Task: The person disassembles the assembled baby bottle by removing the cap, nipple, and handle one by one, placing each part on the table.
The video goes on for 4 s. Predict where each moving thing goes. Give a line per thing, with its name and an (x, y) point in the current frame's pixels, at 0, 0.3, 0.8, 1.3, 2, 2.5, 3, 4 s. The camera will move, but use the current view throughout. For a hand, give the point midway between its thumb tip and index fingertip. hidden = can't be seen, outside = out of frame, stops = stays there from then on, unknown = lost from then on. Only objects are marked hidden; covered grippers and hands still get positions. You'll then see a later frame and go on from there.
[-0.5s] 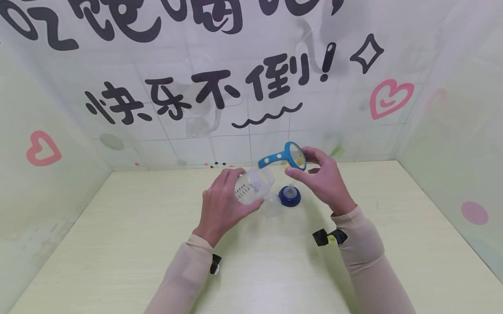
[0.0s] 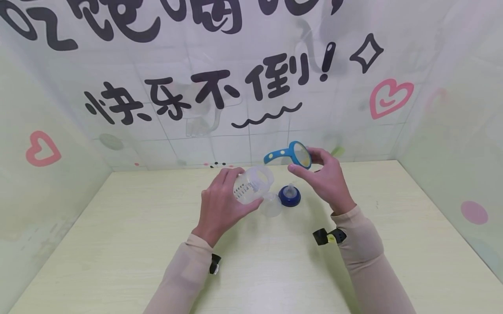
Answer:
blue bottle handle ring: (296, 154) (297, 156) (296, 161) (295, 169) (295, 174) (295, 177) (295, 178) (295, 183)
right hand: (290, 158) (292, 159) (291, 165) (290, 174) (291, 179) (291, 182) (292, 183) (291, 186)

